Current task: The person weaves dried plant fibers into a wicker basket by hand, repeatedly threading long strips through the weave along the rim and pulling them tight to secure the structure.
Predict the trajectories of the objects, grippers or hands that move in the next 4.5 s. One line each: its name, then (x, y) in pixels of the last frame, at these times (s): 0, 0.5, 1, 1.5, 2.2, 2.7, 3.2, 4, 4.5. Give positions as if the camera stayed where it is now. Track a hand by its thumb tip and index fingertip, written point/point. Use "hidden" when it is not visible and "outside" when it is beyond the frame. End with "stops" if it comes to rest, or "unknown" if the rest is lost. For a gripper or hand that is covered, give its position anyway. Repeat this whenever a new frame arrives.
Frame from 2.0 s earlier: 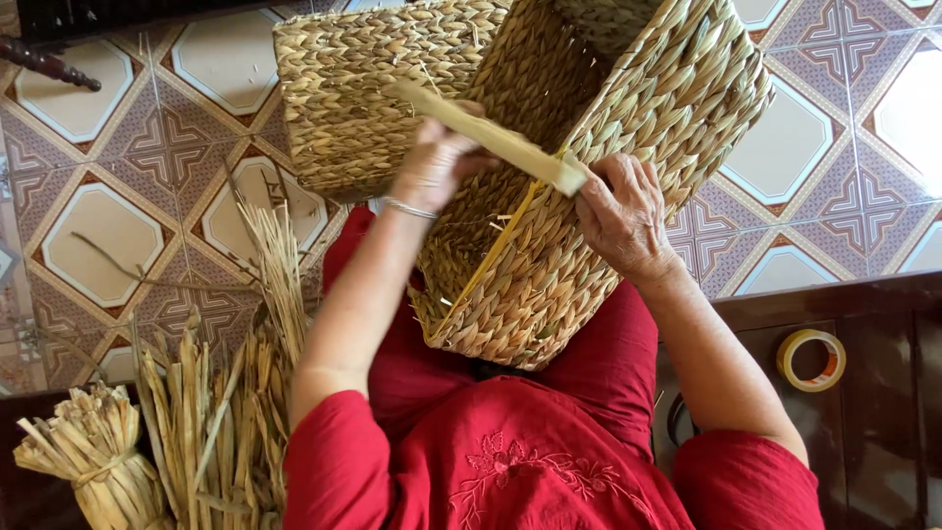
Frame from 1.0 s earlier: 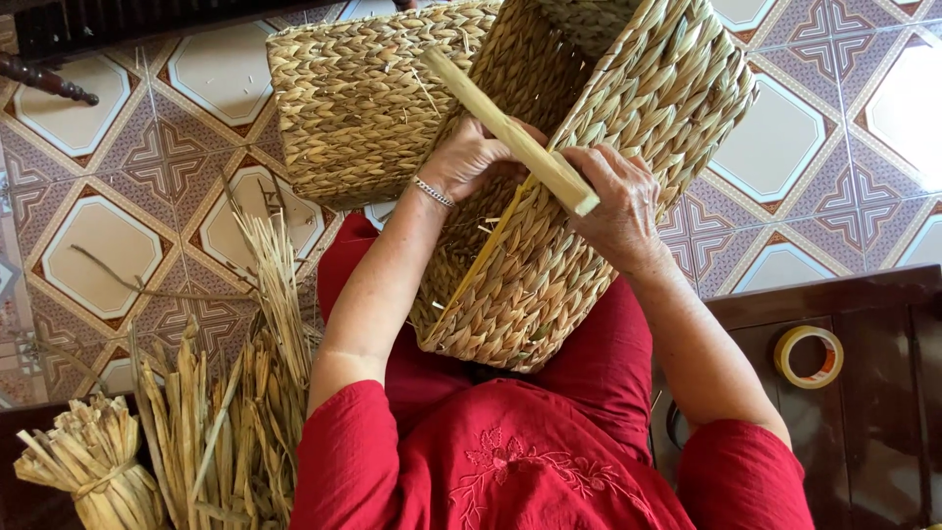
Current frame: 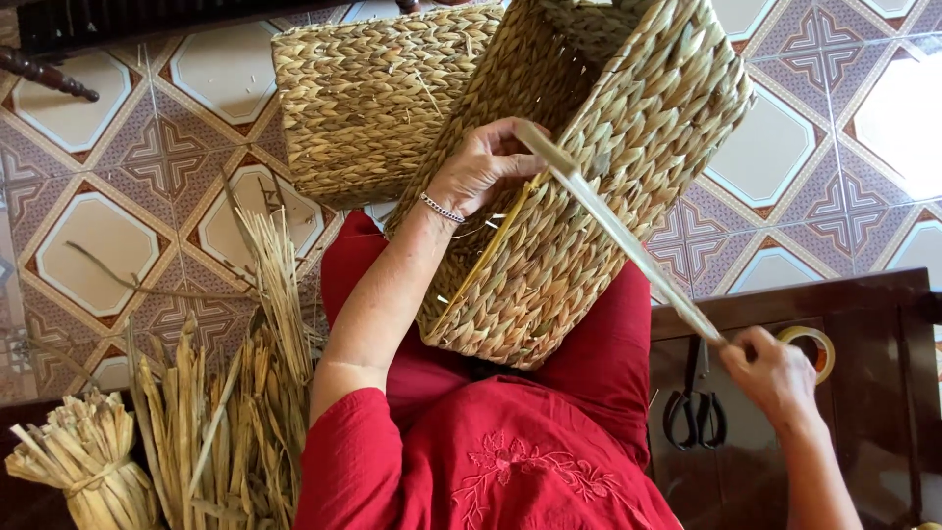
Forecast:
woven basket with yellow rim frame: (571, 169) (587, 172) (589, 174) (588, 180) (593, 168) (575, 163) stops
long flat dried fiber strip: (615, 228) (637, 264) (591, 210) (595, 248) (444, 220) (384, 112) (389, 126) (491, 146) (531, 97)
left hand: (539, 164)/(541, 143) (562, 151)/(554, 147) (559, 135)/(542, 143) (556, 157)/(545, 153) (477, 121)/(496, 137) (321, 84)/(320, 93) (277, 112)/(252, 75) (507, 155)/(501, 141) (534, 166)/(529, 140)
right hand: (726, 350)/(738, 351) (715, 345)/(731, 329) (595, 226)/(615, 229) (601, 274)/(607, 276) (566, 149)/(561, 116) (562, 180)/(549, 166) (574, 177)/(550, 162) (578, 189)/(577, 195) (583, 191)/(578, 175)

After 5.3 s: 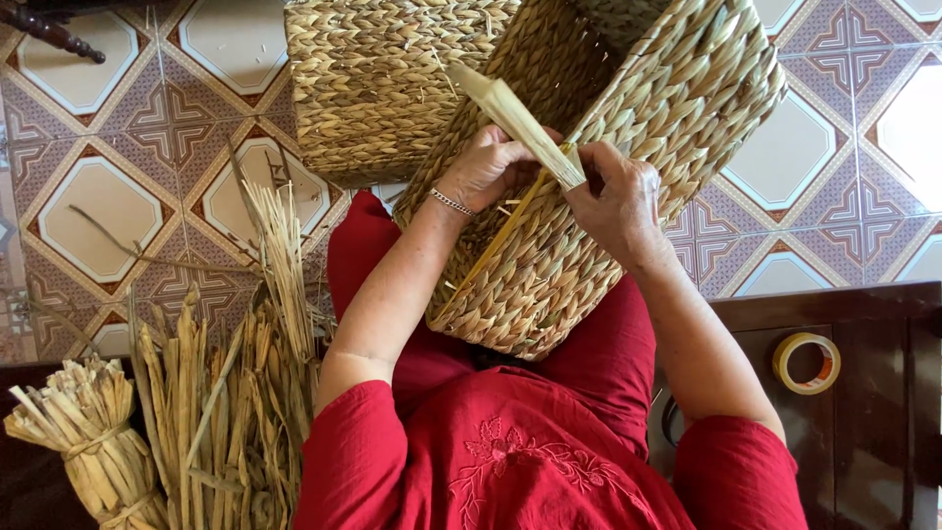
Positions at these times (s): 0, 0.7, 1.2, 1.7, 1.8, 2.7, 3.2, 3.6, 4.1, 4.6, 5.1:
long flat dried fiber strip: (515, 118) (578, 203) (602, 260) (616, 293) (619, 292) (612, 313) (506, 262) (417, 210) (429, 121) (445, 111) (494, 153)
left hand: (539, 148)/(548, 137) (547, 158)/(554, 133) (553, 167)/(558, 144) (577, 149)/(570, 155) (578, 147)/(569, 154) (564, 176)/(556, 164) (534, 157)/(537, 165) (449, 126)/(455, 125) (337, 79)/(331, 76) (290, 99)/(263, 55) (489, 145)/(494, 129)
right hand: (572, 172)/(579, 165) (666, 334)/(657, 341) (685, 421)/(686, 423) (673, 430)/(684, 425) (682, 403)/(691, 394) (589, 264)/(593, 286) (587, 176)/(582, 159) (583, 194)/(562, 171) (543, 232)/(559, 189) stops

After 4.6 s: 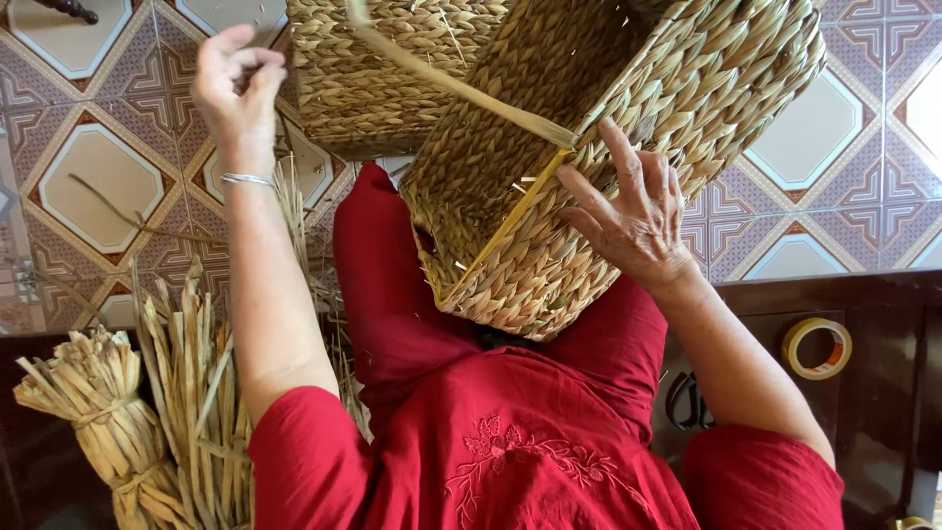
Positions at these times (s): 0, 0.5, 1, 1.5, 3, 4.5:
long flat dried fiber strip: (449, 84) (501, 129) (419, 102) (493, 134) (499, 120) (604, 233)
left hand: (286, 67)/(255, 18) (496, 120)/(502, 103) (308, 61)/(317, 82) (529, 150)/(531, 136) (540, 139)/(550, 131) (580, 138)/(567, 138)
right hand: (554, 212)/(563, 168) (554, 213)/(567, 173) (557, 214)/(567, 174) (562, 210)/(568, 175) (588, 178)/(599, 182) (604, 246)/(615, 263)

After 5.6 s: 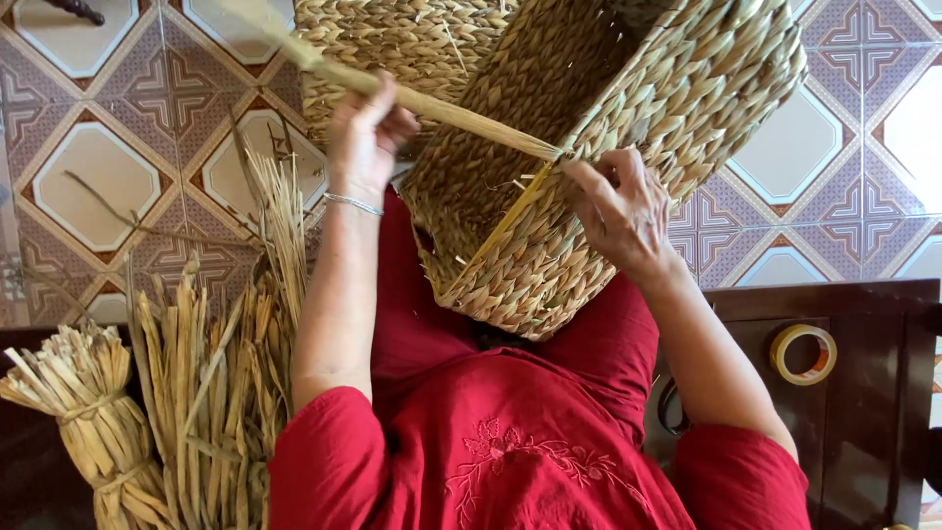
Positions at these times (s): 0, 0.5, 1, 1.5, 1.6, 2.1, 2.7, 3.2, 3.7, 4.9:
long flat dried fiber strip: (412, 102) (421, 99) (419, 108) (461, 128) (469, 112) (477, 137) (585, 272) (605, 307) (583, 297) (439, 144)
left hand: (389, 84)/(390, 83) (346, 78)/(334, 39) (355, 73)/(389, 97) (543, 165)/(543, 140) (545, 161)/(547, 140) (538, 165)/(546, 160) (540, 184)/(545, 159) (571, 170)/(558, 172) (561, 158)/(550, 163) (388, 118)/(389, 117)
right hand: (575, 182)/(567, 158) (580, 190)/(558, 175) (585, 194)/(564, 174) (581, 197)/(566, 175) (580, 199)/(566, 176) (558, 185)/(579, 181) (654, 401)/(659, 396) (643, 369)/(646, 335) (560, 271)/(574, 289) (561, 204)/(546, 186)

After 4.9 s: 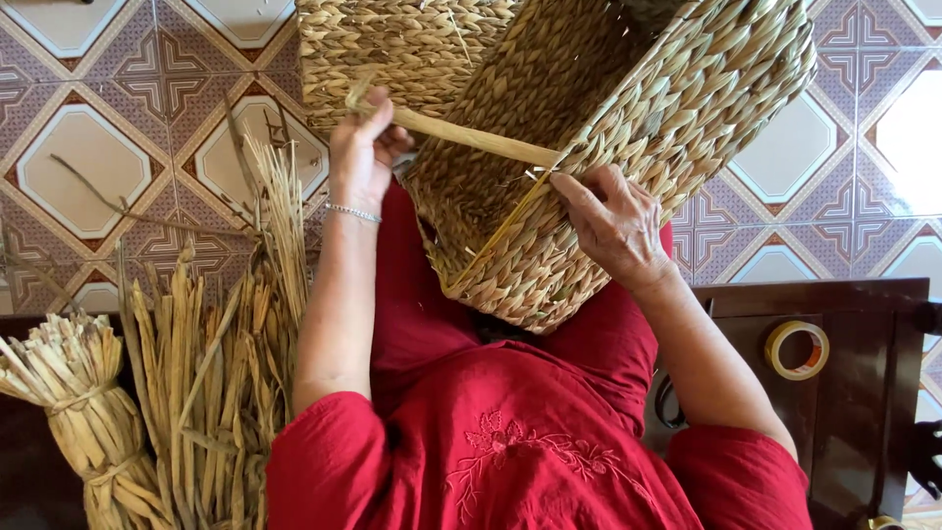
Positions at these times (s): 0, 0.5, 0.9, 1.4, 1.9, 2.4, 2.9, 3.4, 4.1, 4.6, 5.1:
long flat dried fiber strip: (442, 130) (412, 114) (435, 121) (478, 136) (484, 121) (487, 127) (575, 228) (599, 296) (573, 294) (562, 296) (434, 218)
left hand: (390, 101)/(391, 101) (344, 111)/(335, 74) (380, 95)/(416, 111) (535, 173)/(523, 137) (534, 167)/(540, 133) (530, 166)/(538, 137) (537, 176)/(546, 143) (546, 175)/(553, 169) (547, 176)/(542, 174) (545, 211)/(546, 169) (490, 137)/(500, 142)
right hand: (569, 195)/(556, 176) (566, 200)/(560, 176) (564, 207)/(563, 177) (566, 206)/(562, 178) (570, 201)/(570, 175) (558, 184)/(573, 185) (650, 346)/(647, 345) (653, 413)/(652, 404) (558, 260)/(570, 282) (554, 287)/(558, 301) (562, 177)/(565, 142)

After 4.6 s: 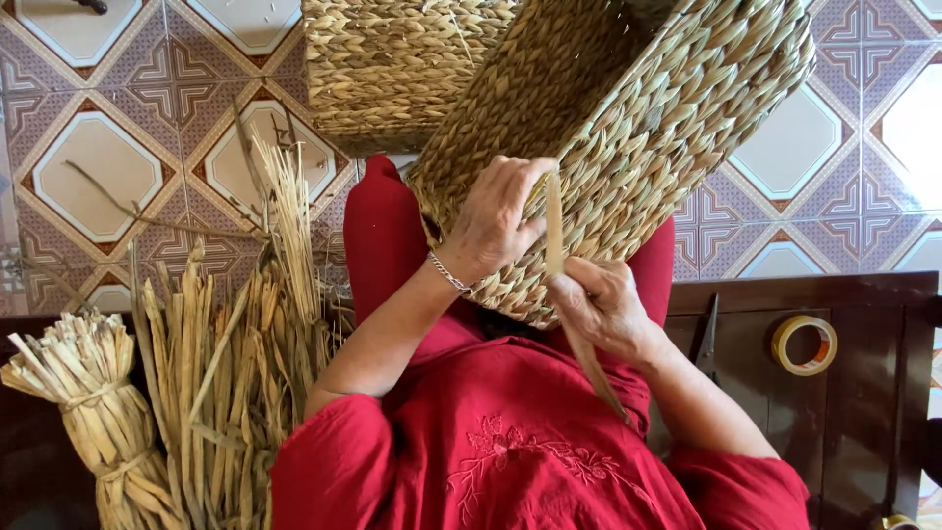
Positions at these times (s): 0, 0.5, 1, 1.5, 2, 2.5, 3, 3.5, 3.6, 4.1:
long flat dried fiber strip: (562, 287) (435, 214) (447, 101) (441, 125) (474, 139) (488, 127) (486, 131) (578, 242) (596, 263) (595, 269)
left hand: (544, 203)/(543, 161) (489, 132)/(499, 138) (431, 80)/(410, 71) (377, 81)/(360, 63) (493, 146)/(502, 140) (528, 177)/(523, 160) (519, 164)/(529, 150) (523, 177)/(534, 156) (523, 177)/(534, 156) (540, 185)/(541, 174)
right hand: (553, 278)/(559, 293) (561, 170)/(562, 135) (557, 204)/(539, 180) (569, 208)/(540, 187) (573, 207)/(542, 186) (568, 209)/(545, 187) (542, 193)/(558, 193) (656, 332)/(664, 332) (668, 360)/(677, 361) (625, 272)/(622, 240)

